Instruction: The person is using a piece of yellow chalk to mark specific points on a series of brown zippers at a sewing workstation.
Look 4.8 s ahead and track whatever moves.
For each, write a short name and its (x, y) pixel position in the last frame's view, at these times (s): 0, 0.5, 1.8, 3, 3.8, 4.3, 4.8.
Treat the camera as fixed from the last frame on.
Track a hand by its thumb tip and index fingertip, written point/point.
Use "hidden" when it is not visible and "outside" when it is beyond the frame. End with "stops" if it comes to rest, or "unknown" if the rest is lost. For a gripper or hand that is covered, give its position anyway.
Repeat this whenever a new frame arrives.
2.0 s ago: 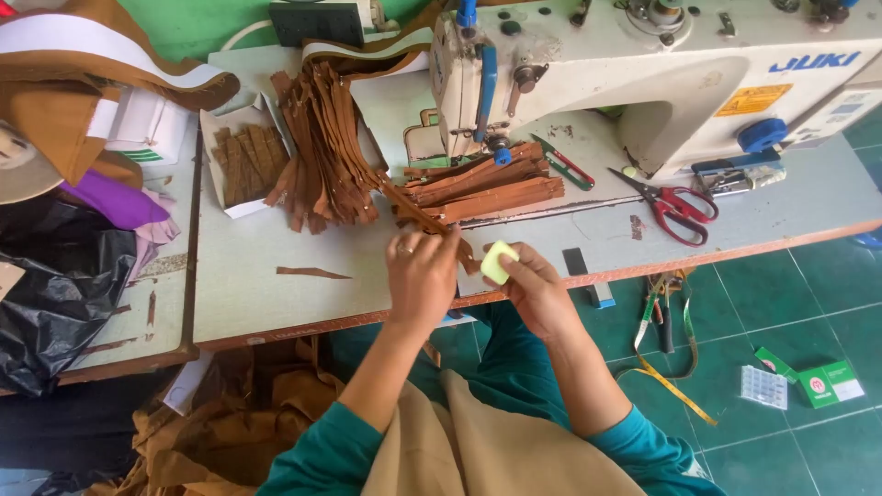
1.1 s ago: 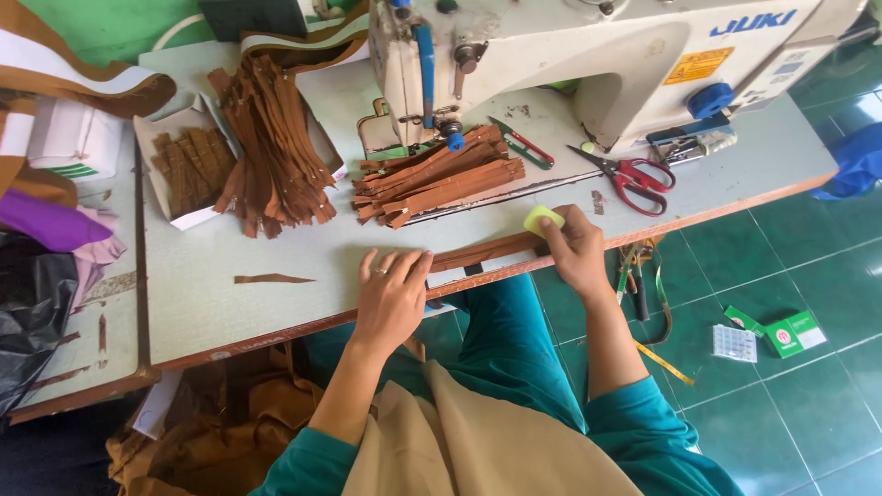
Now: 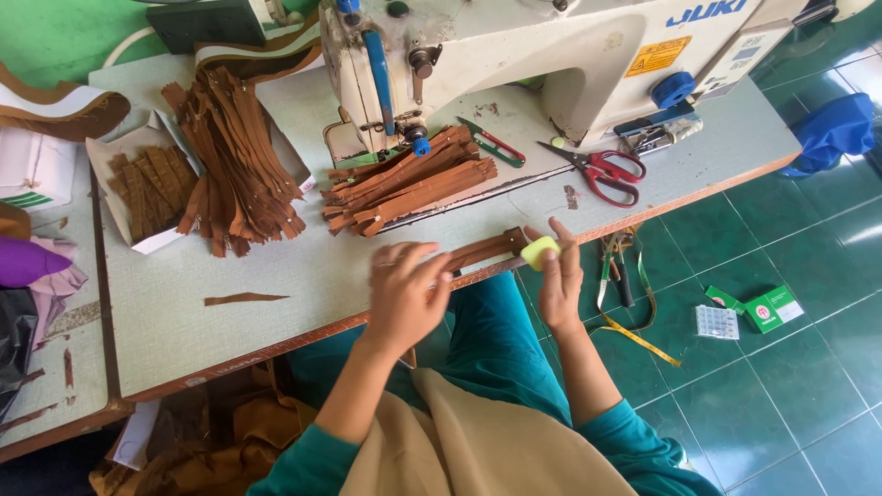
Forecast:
yellow tailor's chalk: (540, 252) (551, 250) (510, 231) (523, 210) (513, 215) (460, 249) (462, 247)
left hand: (446, 269)/(450, 256) (508, 270)/(512, 245) (504, 273)/(511, 253) (500, 274)/(512, 252) (451, 290)/(459, 269) stops
right hand: (549, 253)/(536, 250) (559, 249)/(547, 239) (515, 235)/(511, 220) (530, 219)/(532, 196) (522, 217)/(524, 199) (464, 254)/(460, 235) (468, 254)/(466, 236)

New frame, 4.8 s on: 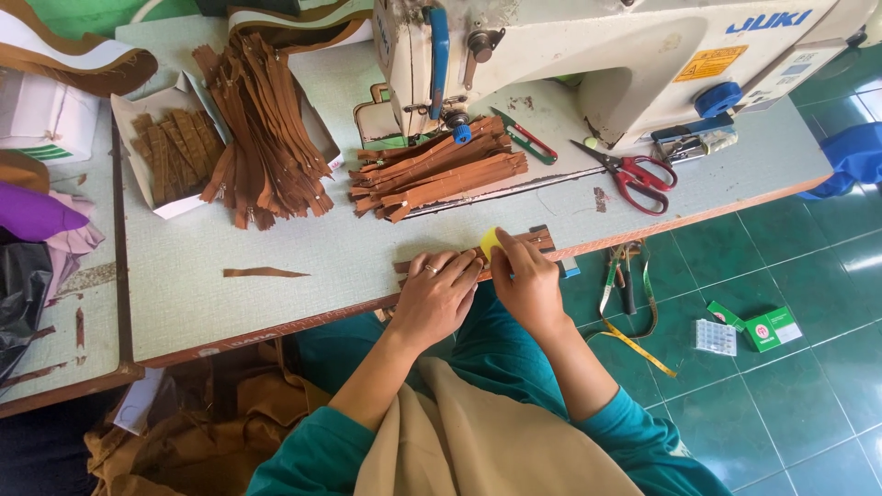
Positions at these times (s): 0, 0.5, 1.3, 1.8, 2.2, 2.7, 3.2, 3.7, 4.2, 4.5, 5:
yellow tailor's chalk: (491, 242) (491, 257) (503, 221) (466, 248) (477, 249) (474, 262) (495, 224) (491, 226) (430, 255) (434, 255) (459, 254)
brown zipper: (474, 256) (475, 258) (473, 256) (467, 257) (466, 258) (469, 257) (463, 260) (455, 262) stops
left hand: (474, 284)/(484, 264) (474, 285)/(484, 266) (462, 287)/(464, 270) (459, 285)/(463, 268) (459, 285)/(464, 267) (460, 286)/(462, 268) (430, 280)/(433, 260) (420, 271)/(418, 268) stops
right hand: (496, 250)/(496, 231) (496, 265)/(495, 248) (509, 229)/(511, 208) (472, 253)/(470, 236) (482, 255)/(483, 238) (480, 264)/(478, 250) (500, 230)/(502, 210) (497, 231)/(497, 212) (437, 259)/(433, 241) (442, 259)/(439, 242) (466, 261)/(465, 244)

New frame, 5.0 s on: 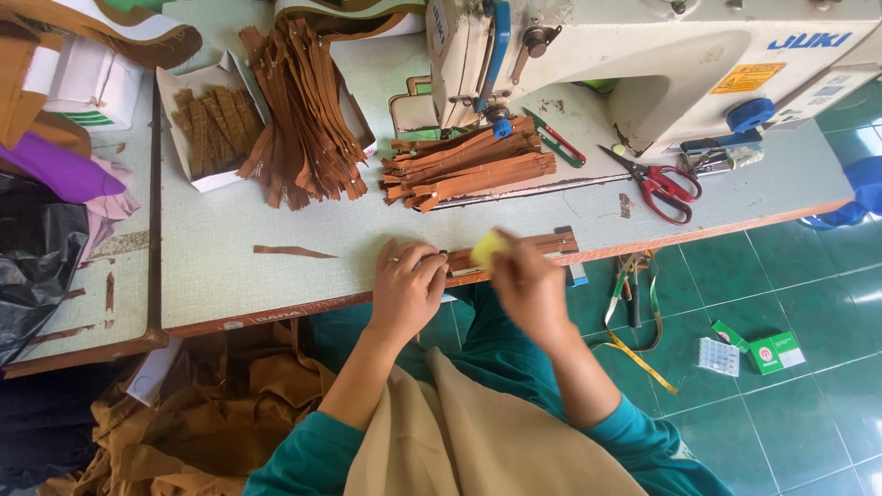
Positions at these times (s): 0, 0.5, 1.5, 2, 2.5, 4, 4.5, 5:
yellow tailor's chalk: (488, 249) (572, 239) (621, 208) (613, 214) (628, 213) (656, 221) (597, 223) (623, 221)
brown zipper: (482, 256) (493, 260) (500, 253) (490, 255) (496, 256) stops
left hand: (446, 264)/(446, 261) (450, 275)/(446, 263) (457, 261)/(446, 243) (442, 257)/(432, 262) (441, 259)/(430, 262) (562, 276)/(561, 247) stops
right hand: (495, 257)/(495, 240) (555, 260)/(565, 231) (572, 226)/(617, 201) (564, 232)/(614, 209) (585, 227)/(630, 208) (653, 230)/(659, 211) (599, 234)/(608, 205) (623, 233)/(643, 205)

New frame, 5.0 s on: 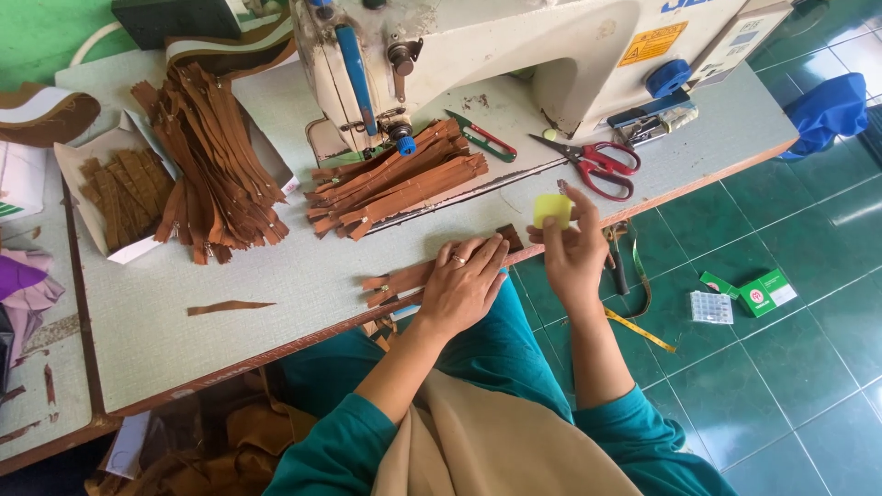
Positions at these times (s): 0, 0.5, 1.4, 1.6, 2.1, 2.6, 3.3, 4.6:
yellow tailor's chalk: (551, 209) (526, 215) (501, 223) (514, 235) (517, 236) (524, 226) (523, 221) (459, 263)
left hand: (504, 272)/(507, 243) (501, 272)/(501, 247) (499, 273)/(502, 247) (500, 273)/(502, 248) (500, 273)/(501, 248) (494, 277)/(493, 252) (444, 288)/(448, 274) (448, 291)/(453, 273)
right hand: (554, 221)/(567, 189) (532, 225)/(539, 190) (506, 228)/(498, 209) (518, 238)/(512, 219) (522, 240)/(510, 221) (536, 244)/(512, 242) (530, 239)/(507, 238) (464, 264)/(459, 244)

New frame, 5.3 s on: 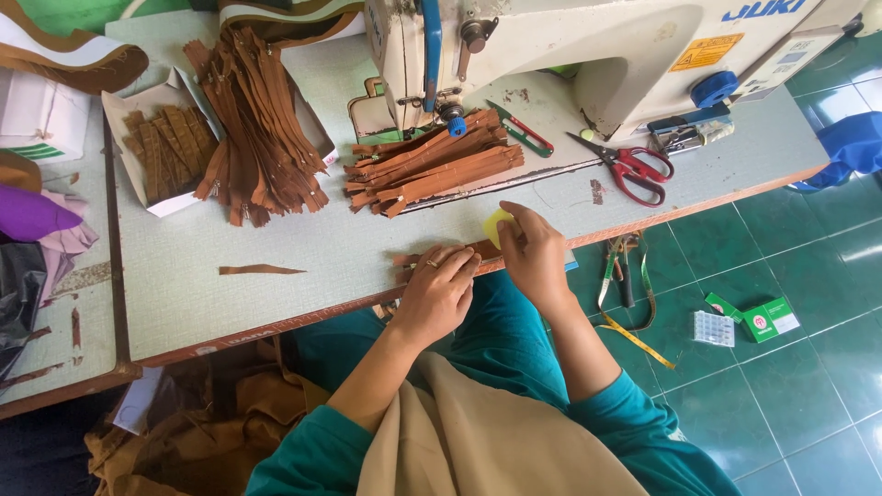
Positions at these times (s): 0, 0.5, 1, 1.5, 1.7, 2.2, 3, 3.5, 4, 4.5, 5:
yellow tailor's chalk: (498, 226) (501, 223) (465, 245) (462, 234) (468, 248) (466, 254) (457, 238) (463, 254) (452, 252) (442, 250) (431, 248)
brown zipper: (477, 251) (470, 254) (461, 253) (458, 253) (459, 254) (459, 255) (459, 253) (458, 254) (462, 252) (454, 254) (451, 253)
left hand: (474, 279)/(482, 261) (452, 282)/(458, 262) (450, 281)/(460, 261) (449, 280)/(459, 260) (448, 280)/(460, 260) (449, 281)/(459, 262) (448, 280)/(459, 260) (447, 281)/(460, 261) (446, 277)/(455, 261) (413, 268)/(415, 260) (409, 265)/(414, 264)
right hand: (504, 221)/(503, 202) (508, 220)/(508, 203) (468, 239)/(464, 225) (468, 233)/(464, 217) (475, 247)/(472, 228) (472, 254)/(466, 238) (466, 234)/(457, 221) (470, 253)/(461, 236) (490, 287)/(471, 261) (495, 290)/(471, 260) (437, 246)/(427, 228)

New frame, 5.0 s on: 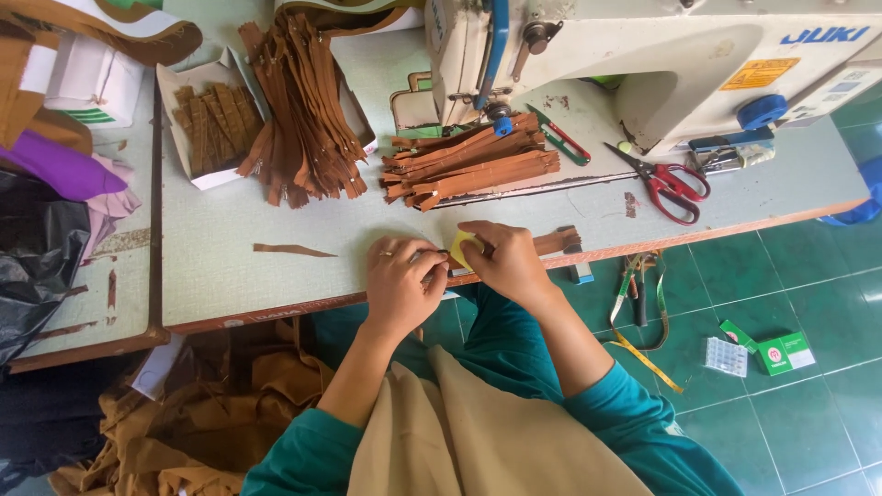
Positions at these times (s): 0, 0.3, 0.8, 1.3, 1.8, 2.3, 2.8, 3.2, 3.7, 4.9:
yellow tailor's chalk: (463, 247) (460, 250) (462, 252) (506, 241) (595, 212) (589, 208) (593, 203) (576, 193) (547, 135) (562, 166)
brown zipper: (484, 254) (483, 254) (484, 255) (483, 257) (497, 255) (496, 248) (497, 251) (491, 229) (478, 177) (476, 192)
left hand: (441, 261)/(446, 261) (443, 260)/(446, 260) (443, 258)/(446, 261) (444, 273)/(448, 260) (441, 264)/(444, 263) (435, 252)/(425, 268) (450, 264)/(446, 247) (440, 236)/(439, 235) (422, 187)/(422, 180) (356, 191)/(348, 173)
right hand: (468, 245)/(460, 227) (462, 243)/(457, 230) (468, 245)/(463, 233) (517, 240)/(507, 234) (590, 253)/(593, 205) (580, 237)/(586, 204) (569, 243)/(585, 199) (570, 221)/(572, 186) (542, 161)/(543, 135) (555, 176)/(559, 168)

